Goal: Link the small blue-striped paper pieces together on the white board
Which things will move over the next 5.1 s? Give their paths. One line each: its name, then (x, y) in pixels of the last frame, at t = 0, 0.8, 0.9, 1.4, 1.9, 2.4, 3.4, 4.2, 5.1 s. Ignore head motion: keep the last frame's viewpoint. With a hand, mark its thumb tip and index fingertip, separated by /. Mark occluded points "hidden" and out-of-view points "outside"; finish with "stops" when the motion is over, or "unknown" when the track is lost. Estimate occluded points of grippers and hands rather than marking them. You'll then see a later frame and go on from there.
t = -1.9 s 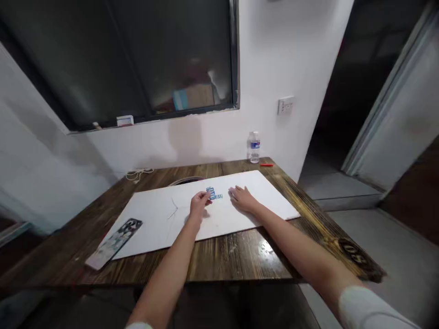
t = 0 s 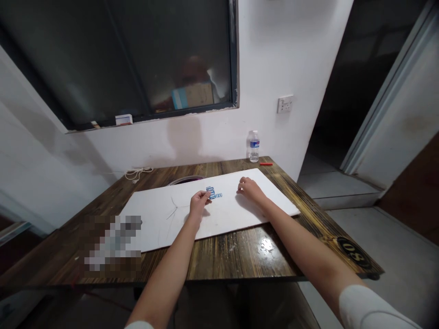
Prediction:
bunch of blue-striped paper pieces: (211, 192) (216, 195) (218, 195) (210, 192) (210, 191) (211, 192) (211, 192) (214, 194) (219, 203)
small blue-striped paper piece: (241, 186) (220, 194) hidden hidden hidden hidden hidden hidden hidden
left hand: (211, 192)/(209, 195) (219, 196)/(215, 198) (219, 196)/(216, 199) (211, 191)/(209, 195) (211, 191)/(209, 195) (211, 191)/(209, 194) (212, 192)/(209, 195) (215, 193)/(212, 196) (219, 202)/(218, 202)
right hand: (238, 191)/(239, 191) (219, 190)/(225, 195) (217, 192)/(224, 196) (222, 196)/(221, 193) (221, 205)/(218, 199) (222, 205)/(222, 205) (227, 198)/(223, 199) (219, 194)/(218, 193) (221, 202)/(219, 199)

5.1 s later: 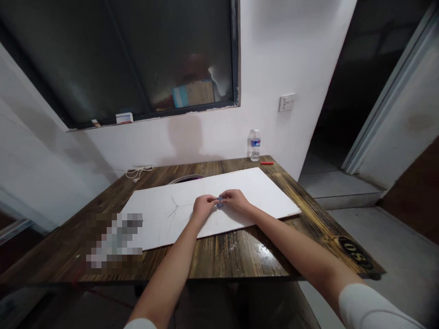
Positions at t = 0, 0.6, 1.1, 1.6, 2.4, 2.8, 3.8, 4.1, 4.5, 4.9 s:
bunch of blue-striped paper pieces: (219, 202) (219, 196) (218, 195) (216, 197) (216, 195) (215, 194) (220, 200) stops

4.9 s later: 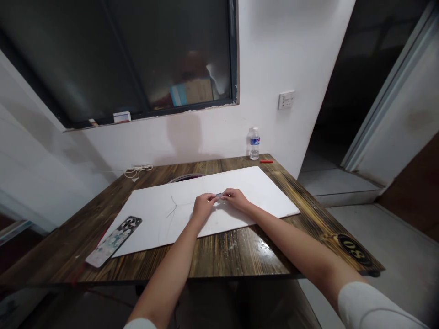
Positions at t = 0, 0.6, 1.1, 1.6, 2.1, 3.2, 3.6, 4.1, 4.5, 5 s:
bunch of blue-striped paper pieces: (219, 196) (219, 199) (219, 197) (220, 196) (220, 197) (221, 198) (219, 199) (216, 198) (228, 197) (228, 199)
left hand: (218, 199)/(218, 199) (218, 202)/(217, 203) (219, 200)/(217, 202) (222, 200)/(219, 200) (224, 201)/(223, 197) (223, 199)/(222, 200) (222, 198)/(222, 199) (223, 199)/(221, 198) (216, 197)/(216, 193) (227, 209)/(230, 205)
right hand: (221, 197)/(221, 199) (221, 201)/(222, 199) (221, 199)/(221, 199) (222, 197)/(224, 196) (221, 199)/(225, 198) (218, 206)/(212, 193) (218, 206)/(210, 191) (218, 204)/(211, 195) (232, 198)/(227, 194) unknown

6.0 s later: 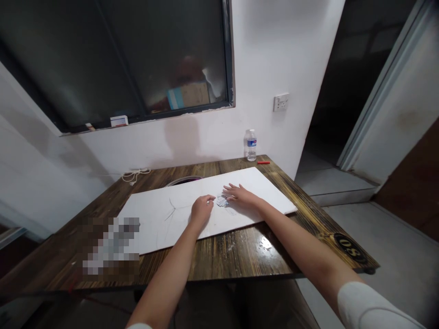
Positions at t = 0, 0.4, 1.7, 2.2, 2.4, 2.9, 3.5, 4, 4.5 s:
left hand: (211, 202)/(216, 198) (222, 210)/(225, 202) (224, 210)/(227, 209) (222, 209)/(221, 201) (225, 211)/(227, 201) (221, 207)/(222, 205) (231, 221)/(237, 211) (231, 221)/(236, 219) (218, 205)/(218, 201)
right hand: (227, 201)/(221, 195) (230, 202)/(224, 198) (229, 198)/(225, 197) (231, 206)/(227, 208) (224, 199)/(219, 197) (230, 201)/(228, 202) (226, 192)/(223, 195) (225, 204)/(219, 205) unknown

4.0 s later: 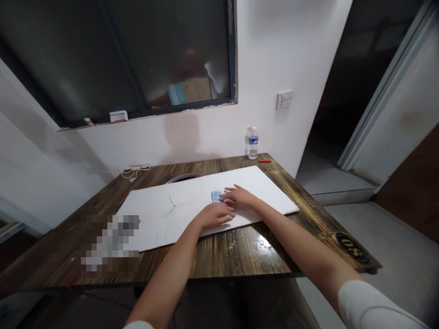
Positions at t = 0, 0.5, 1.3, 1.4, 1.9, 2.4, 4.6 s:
bunch of blue-striped paper pieces: (217, 197) (219, 196) (227, 201) (228, 201) (227, 198) (214, 196) (222, 196)
left hand: (232, 219)/(237, 218) (219, 204)/(218, 199) (225, 209)/(225, 198) (228, 212)/(230, 202) (229, 218)/(234, 214) (222, 208)/(220, 196) unknown

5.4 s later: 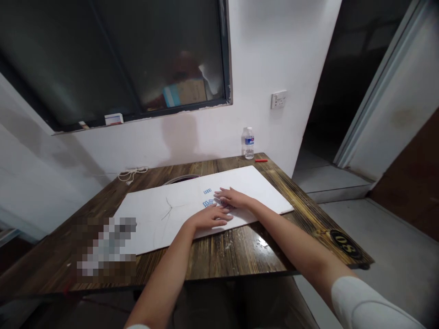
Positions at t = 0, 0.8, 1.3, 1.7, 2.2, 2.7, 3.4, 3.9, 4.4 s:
bunch of blue-striped paper pieces: (211, 202) (216, 196) (219, 201) (217, 199) (221, 204) (225, 200) (228, 197) stops
left hand: (227, 222)/(234, 219) (222, 209)/(225, 200) (222, 194)/(217, 187) (242, 203)/(244, 196) (221, 218)/(217, 206) (227, 185)/(227, 187) (229, 221)/(228, 207) (235, 199)/(239, 194) (230, 204)/(229, 201)
right hand: (220, 198)/(215, 199) (222, 195)/(223, 200) (232, 168)/(230, 178) (237, 179)/(235, 188) (239, 211)/(236, 215) (236, 200)/(236, 203) (246, 206)/(241, 209) (235, 204)/(236, 208) (241, 199)/(247, 206)

